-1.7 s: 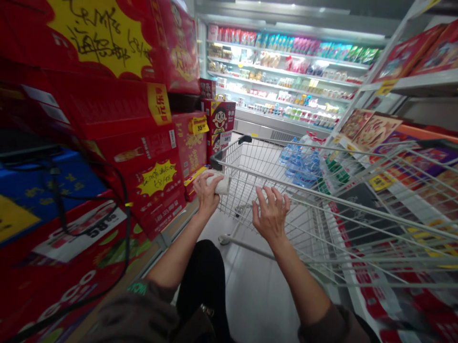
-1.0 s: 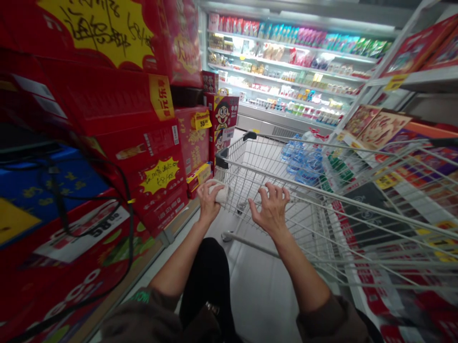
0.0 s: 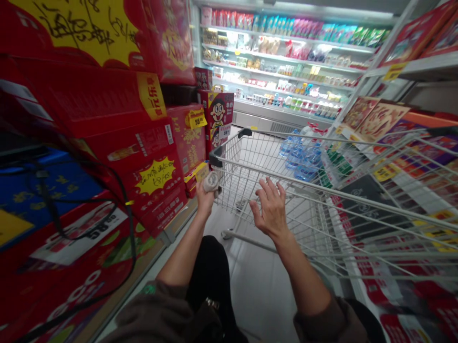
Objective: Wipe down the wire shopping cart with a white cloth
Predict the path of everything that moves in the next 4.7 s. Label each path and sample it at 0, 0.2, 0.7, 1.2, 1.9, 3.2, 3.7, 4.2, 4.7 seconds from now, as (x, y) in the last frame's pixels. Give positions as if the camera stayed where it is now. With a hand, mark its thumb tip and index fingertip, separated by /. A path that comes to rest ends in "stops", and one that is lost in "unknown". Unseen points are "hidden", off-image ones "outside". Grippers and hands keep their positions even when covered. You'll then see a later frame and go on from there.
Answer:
rolled white cloth: (209, 181) (216, 191) (235, 200) (239, 204) (242, 208) (269, 214) (296, 220) (291, 218) (317, 228)
wire shopping cart: (311, 192) (312, 192) (313, 190) (313, 192) (317, 196) (322, 196) (323, 195) (324, 194) (327, 193)
left hand: (213, 188)/(209, 178) (216, 197)/(213, 186) (234, 205)/(233, 192) (241, 210)/(238, 197) (244, 213)/(239, 201) (267, 223)/(271, 206) (289, 226)/(304, 216) (291, 230)/(295, 212) (311, 237)/(326, 225)
right hand: (250, 201)/(254, 195) (252, 202)/(255, 197) (263, 204)/(264, 191) (263, 208)/(263, 196) (270, 211)/(266, 199) (327, 219)/(334, 201) (339, 229)/(341, 210) (374, 239)/(374, 217) (384, 238)/(377, 215)

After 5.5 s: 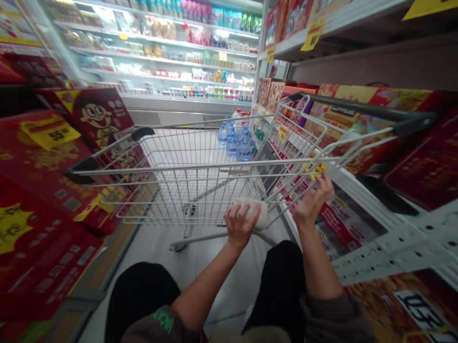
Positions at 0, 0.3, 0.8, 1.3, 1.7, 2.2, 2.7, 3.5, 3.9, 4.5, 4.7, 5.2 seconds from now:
rolled white cloth: (250, 213) (253, 214) (262, 212) (278, 208) (278, 208) (279, 214) (267, 221) (246, 223) (239, 220) (232, 221) (227, 210) (212, 214)
left hand: (249, 213)/(260, 208) (253, 213)/(263, 208) (266, 212)/(273, 208) (284, 217)/(290, 212) (281, 214)/(290, 210) (280, 217)/(287, 212) (268, 223)/(276, 219) (247, 222)/(254, 218) (241, 221)/(249, 218) (233, 221)/(240, 218) (232, 212)/(239, 207) (214, 214)/(221, 210)
right hand: (311, 194)/(314, 175) (308, 190)/(314, 171) (318, 190)/(317, 173) (326, 189)/(314, 173) (323, 189)/(315, 173) (323, 189)/(317, 174) (309, 197)/(312, 179) (279, 203)/(277, 189) (262, 193)/(259, 178) (259, 189)/(261, 173) (259, 188)/(261, 173) (257, 187)/(261, 173)

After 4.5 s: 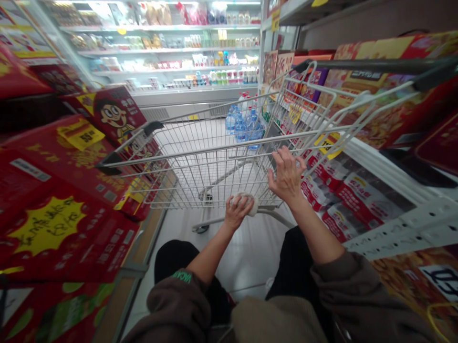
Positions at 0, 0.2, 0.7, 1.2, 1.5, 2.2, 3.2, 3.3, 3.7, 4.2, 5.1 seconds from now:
rolled white cloth: (245, 204) (240, 193) (226, 198) (215, 198) (209, 201) (191, 203) (183, 207) (183, 212) (172, 216) (159, 224) (129, 210)
wire shopping cart: (223, 158) (223, 157) (219, 157) (217, 157) (222, 157) (223, 160) (224, 161) (224, 160) (225, 161) (210, 163) (207, 166)
left hand: (246, 203)/(253, 200) (245, 195)/(251, 190) (228, 197)/(235, 194) (219, 197)/(226, 193) (210, 200)/(217, 195) (190, 203)/(197, 197) (178, 212)/(185, 200) (179, 219)/(186, 204) (169, 223)/(176, 208) (157, 234)/(162, 217) (139, 213)/(127, 204)
right hand: (270, 171)/(271, 154) (270, 170)/(271, 155) (267, 168)/(271, 154) (246, 183)/(242, 174) (229, 192)/(225, 180) (227, 193)/(226, 185) (234, 192)/(233, 186) (234, 191)/(233, 186) (238, 191)/(236, 186) (216, 190)/(214, 179) (198, 163)/(206, 159)

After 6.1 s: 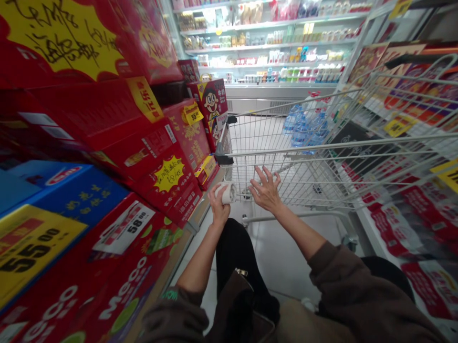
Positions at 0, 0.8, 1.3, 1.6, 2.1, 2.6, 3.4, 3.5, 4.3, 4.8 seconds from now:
rolled white cloth: (225, 192) (225, 171) (225, 184) (231, 188) (239, 199) (225, 200) (252, 228) (241, 221) (237, 200) (239, 216)
left hand: (225, 196)/(227, 184) (231, 175)/(229, 163) (228, 187)/(225, 176) (234, 191)/(233, 181) (240, 202)/(241, 192) (226, 204)/(231, 194) (247, 233)/(252, 216) (245, 230)/(244, 215) (240, 209)/(241, 194) (239, 221)/(239, 209)
right hand: (250, 189)/(249, 184) (254, 198)/(256, 190) (258, 199)/(260, 192) (260, 198)/(261, 192) (265, 199)/(260, 192) (273, 202)/(268, 196) (281, 203)/(276, 198) (282, 204)/(277, 199) (289, 211)/(284, 207) (293, 221)/(289, 217)

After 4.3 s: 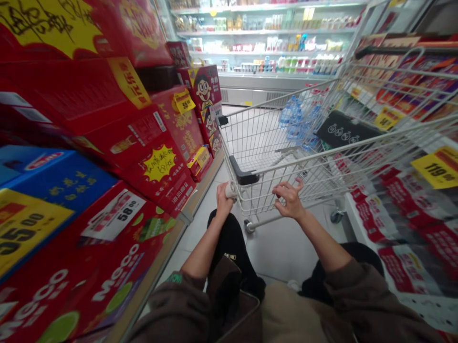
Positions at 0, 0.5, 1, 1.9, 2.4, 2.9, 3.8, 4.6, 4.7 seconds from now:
rolled white cloth: (229, 191) (230, 206) (232, 197) (231, 181) (260, 198) (248, 161) (235, 145) (312, 188) (277, 165)
wire shopping cart: (293, 150) (296, 153) (296, 141) (301, 150) (299, 149) (307, 146) (306, 148) (318, 144) (316, 144)
left hand: (232, 200)/(232, 186) (230, 210)/(230, 199) (231, 202)/(233, 189) (231, 188)/(232, 173) (254, 201)/(264, 191) (246, 174)/(263, 155) (230, 152)/(246, 141) (291, 186)/(329, 181) (265, 171)/(290, 160)
right hand: (277, 200)/(273, 197) (281, 210)/(276, 206) (276, 192)/(272, 189) (301, 201)/(293, 181) (325, 191)/(296, 194) (335, 199)/(310, 199) (327, 194)/(323, 205) (346, 187)/(326, 197) (348, 187)/(331, 199)

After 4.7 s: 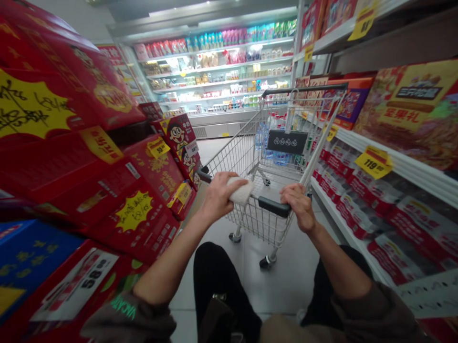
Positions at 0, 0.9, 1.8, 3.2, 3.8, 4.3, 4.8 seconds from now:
rolled white cloth: (239, 191) (213, 187) (263, 207) (262, 216) (260, 218) (259, 216) (257, 195)
wire shopping cart: (261, 169) (256, 168) (261, 167) (263, 166) (264, 164) (267, 166) (269, 163)
left hand: (231, 197)/(247, 184) (213, 196)/(211, 181) (257, 216)/(259, 197) (260, 214)/(266, 211) (257, 221)/(264, 214) (258, 213)/(264, 211) (252, 203)/(257, 178)
right hand: (291, 198)/(285, 210) (288, 195)/(288, 203) (299, 197)/(278, 197) (295, 192)/(283, 198) (279, 188)/(287, 203) (285, 188)/(294, 204) (298, 187)/(308, 201)

